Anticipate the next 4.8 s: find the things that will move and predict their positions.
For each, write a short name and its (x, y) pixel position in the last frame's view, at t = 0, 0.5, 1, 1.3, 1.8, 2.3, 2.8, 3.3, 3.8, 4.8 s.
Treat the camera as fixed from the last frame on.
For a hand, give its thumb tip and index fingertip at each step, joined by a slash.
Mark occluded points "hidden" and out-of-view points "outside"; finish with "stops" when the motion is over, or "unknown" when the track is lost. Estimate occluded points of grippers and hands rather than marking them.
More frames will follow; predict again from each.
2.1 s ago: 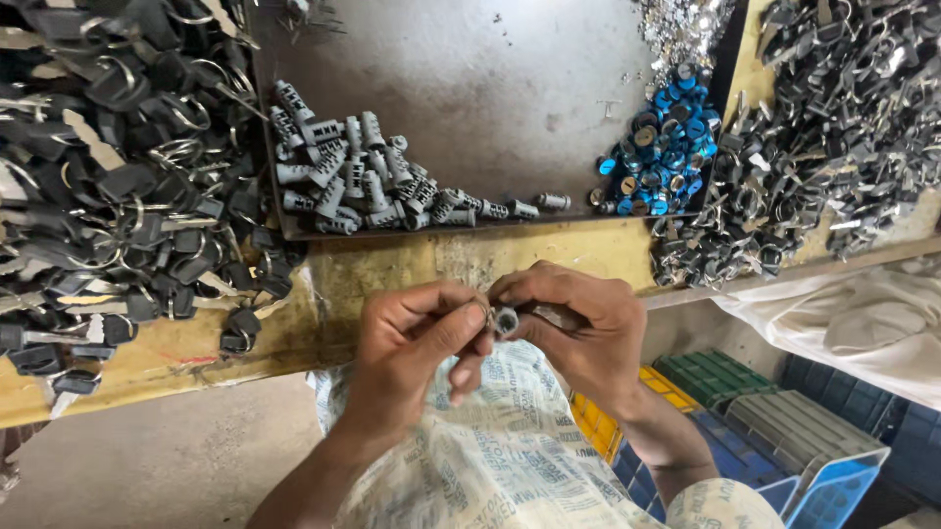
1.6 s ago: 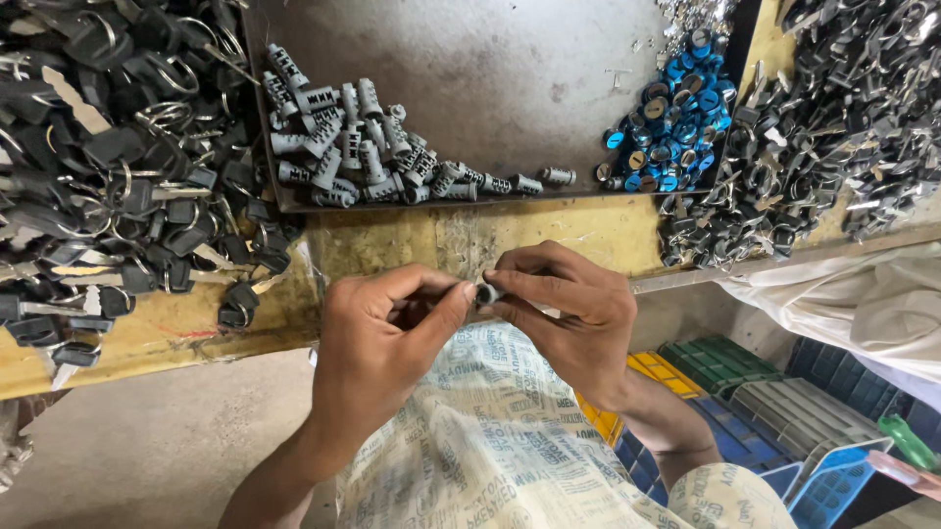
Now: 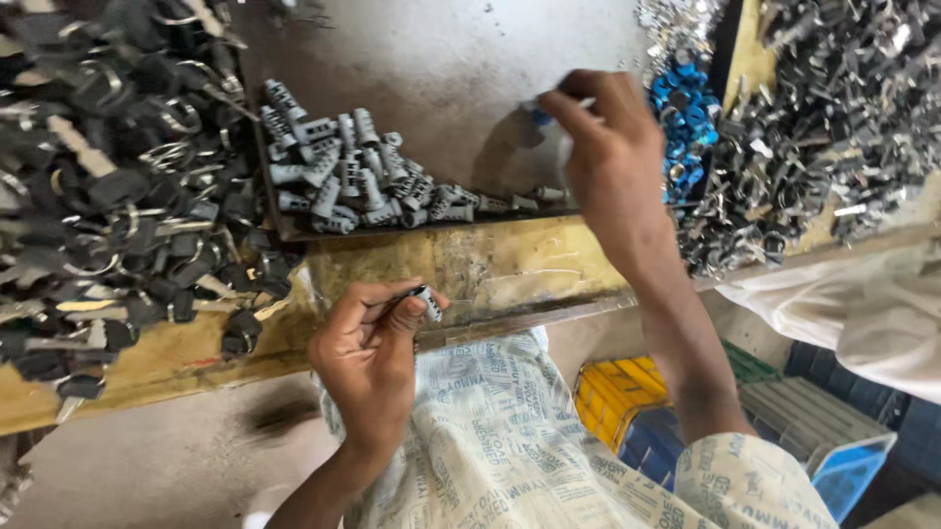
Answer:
grey lock cylinder: (428, 303) (465, 303) (486, 376) (468, 354) (438, 320) (448, 330) (446, 347) (496, 287) (473, 282) (474, 274)
blue lock cap: (540, 113) (515, 233) (490, 360) (471, 342) (441, 315) (451, 327) (450, 344) (505, 285) (488, 272) (490, 268)
black-headed keys on a ring: hidden hidden hidden hidden hidden (535, 330) (480, 345) (528, 281) (505, 253) (504, 248)
left hand: (422, 295)/(418, 285) (460, 300)/(461, 293) (484, 353)/(475, 329) (522, 377)/(531, 341) (441, 318)/(439, 301) (452, 332)/(455, 316) (455, 348)/(463, 332) (499, 287)/(495, 271) (483, 286)/(474, 266) (453, 309)/(450, 305)
right hand: (573, 107)/(539, 96) (534, 217)/(527, 214) (489, 414)/(489, 345) (492, 373)/(525, 361) (667, 230)/(692, 219) (534, 303)/(519, 295) (485, 355)/(497, 345) (580, 220)/(563, 219) (619, 78)/(627, 69) (522, 45)/(519, 26)

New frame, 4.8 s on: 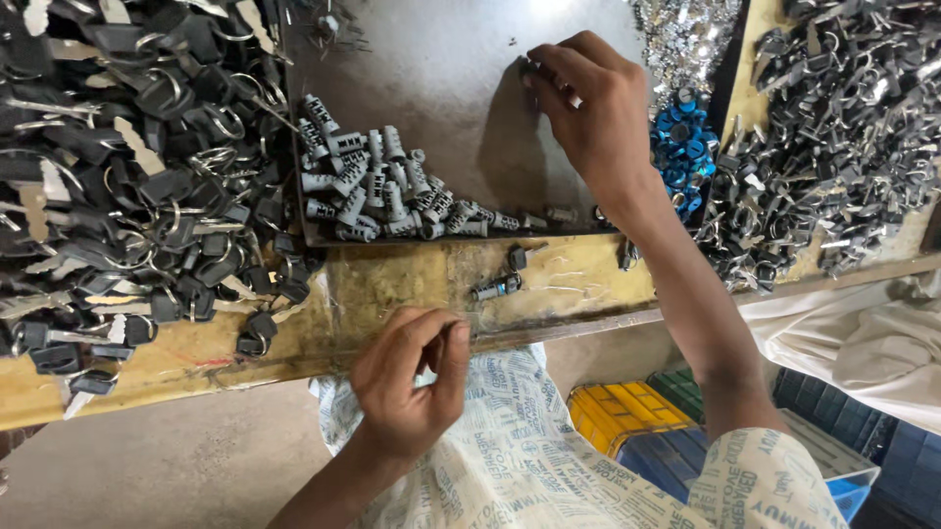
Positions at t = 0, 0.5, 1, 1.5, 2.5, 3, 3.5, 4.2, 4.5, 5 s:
small silver metal piece: hidden (475, 316) (477, 318) (468, 320) (428, 309) (443, 312) (448, 313) (490, 341) (491, 343) (479, 334)
left hand: (462, 323)/(459, 319) (461, 318)/(472, 319) (469, 315)/(467, 316) (461, 323)/(458, 326) (423, 314)/(433, 320) (435, 322)/(444, 330) (442, 322)/(452, 321) (472, 341)/(480, 332) (470, 346)/(483, 335) (465, 333)/(476, 322)
right hand: (534, 78)/(533, 61) (516, 299)/(507, 311) (496, 305)/(486, 303) (484, 315)/(476, 318) (464, 76)/(434, 59) (439, 26)/(425, 13) (430, 34)/(417, 17) (501, 347)/(520, 342) (496, 349)/(515, 343) (493, 337)/(509, 318)

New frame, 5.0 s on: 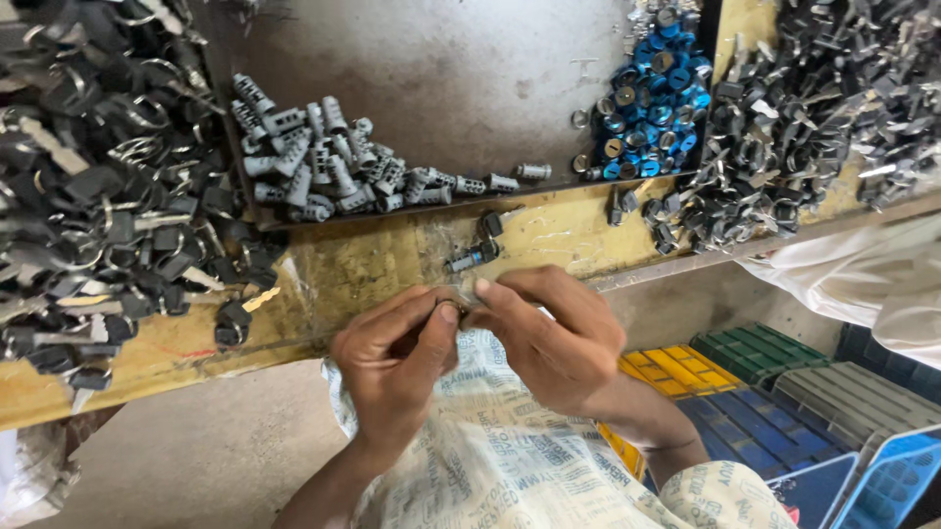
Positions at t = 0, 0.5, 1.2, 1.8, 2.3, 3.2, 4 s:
grey lock cylinder: (532, 172) (532, 172) (529, 187) (477, 291) (465, 291) (442, 308) (451, 314)
small silver metal piece: (460, 306) (473, 304) (448, 278) (460, 290) hidden hidden hidden
left hand: (448, 307)/(461, 294) (471, 317)/(481, 319) (436, 282)/(453, 296) (442, 289)/(448, 312) (445, 293)/(446, 301) (430, 297)/(438, 288) (446, 306)/(441, 302)
right hand: (475, 308)/(482, 286) (497, 307)/(489, 290) (520, 192)/(518, 167) (469, 315)/(476, 271) (467, 305)/(476, 277) (548, 217)/(542, 192) (536, 126)/(557, 133)

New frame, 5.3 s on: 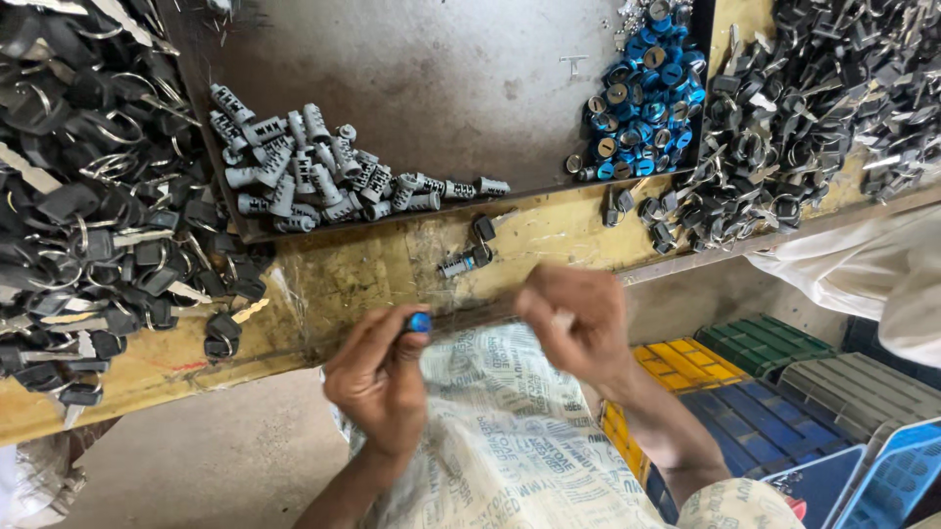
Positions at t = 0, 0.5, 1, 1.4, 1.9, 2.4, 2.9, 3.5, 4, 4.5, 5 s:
grey lock cylinder: (456, 266) (473, 307) (475, 366) (460, 355) hidden hidden hidden hidden hidden hidden hidden
black-headed keys on a ring: (484, 241) (468, 272) (458, 335) (455, 334) hidden hidden hidden hidden hidden hidden hidden
small silver metal piece: hidden hidden hidden hidden hidden hidden (457, 353) (409, 287) (431, 295) (363, 266) (347, 261)
left hand: (422, 332)/(422, 318) (414, 314)/(418, 296) (413, 316)/(411, 293) (435, 322)/(433, 301) (356, 297)/(376, 288) (429, 294)/(447, 296) (452, 358)/(469, 350) (400, 295)/(407, 292) (423, 299)/(435, 303) (357, 274)/(372, 272) (336, 266)/(349, 265)
right hand: (494, 301)/(485, 285) (481, 280)/(480, 256) (481, 333)/(470, 314) (465, 331)/(448, 319) outside (623, 5)/(623, 18) (477, 345)/(474, 347) (497, 43)/(470, 18) (489, 96)/(483, 113) (502, 219)/(495, 230) (495, 338)/(486, 334)

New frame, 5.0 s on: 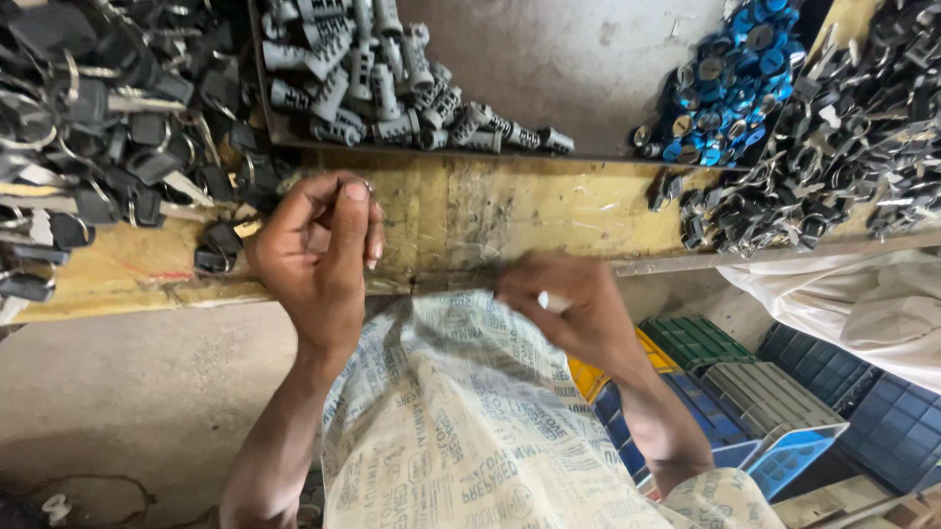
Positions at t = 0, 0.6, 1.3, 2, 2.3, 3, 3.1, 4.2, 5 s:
small silver metal piece: (368, 187) (370, 182) (385, 194) (505, 267) (498, 270) (483, 266) (482, 249) (415, 225) (439, 226)
left hand: (355, 189)/(368, 191) (358, 187)/(370, 188) (375, 198)/(386, 199) (495, 268)/(487, 260) (489, 271)/(479, 264) (471, 269)/(468, 265) (475, 245)/(481, 246) (403, 230)/(423, 238) (430, 233)/(445, 235)
right hand: (503, 300)/(496, 294) (444, 300)/(435, 278) (514, 312)/(507, 302) (534, 257)/(532, 253) (525, 256)/(528, 256) (501, 240)/(525, 211) (493, 241)/(502, 196) (535, 169)/(558, 160) outside

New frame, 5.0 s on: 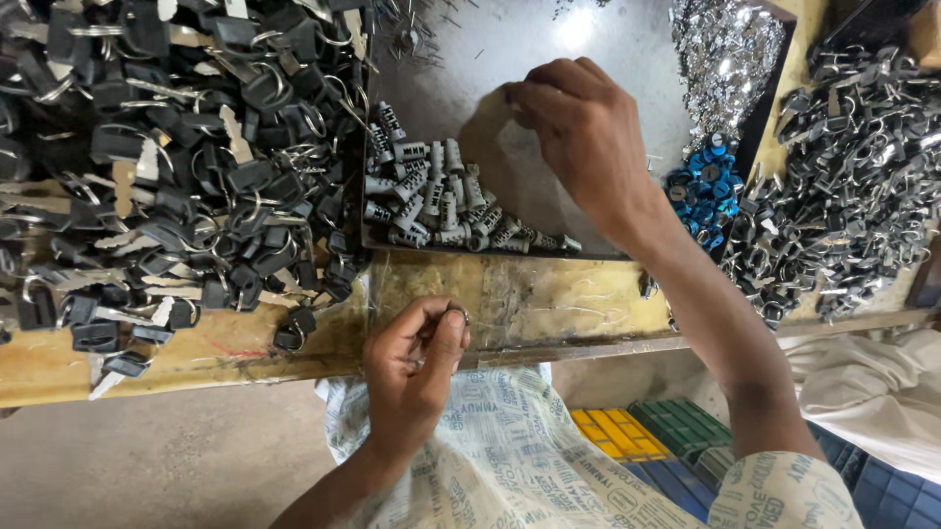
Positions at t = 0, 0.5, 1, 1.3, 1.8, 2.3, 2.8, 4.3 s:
grey lock cylinder: (569, 244) (569, 244) (569, 244) (569, 244) (569, 244) (569, 244) (569, 244) (541, 352)
small silver metal piece: (463, 313) (472, 312) (455, 297) (476, 319) (494, 335) (493, 339) (491, 335) (521, 345)
left hand: (457, 320)/(467, 321) (465, 320)/(477, 322) (448, 305)/(462, 307) (457, 321)/(474, 311) (474, 339)/(489, 328) (475, 345)/(490, 336) (479, 340)/(490, 339) (510, 345)/(516, 364)
right hand: (519, 98)/(503, 85) (464, 43)/(476, 37) (472, 91)/(479, 87) (481, 324)/(503, 317) (498, 338)/(522, 340) (497, 345)/(527, 340) (572, 264)/(575, 239) (529, 356)/(539, 325)

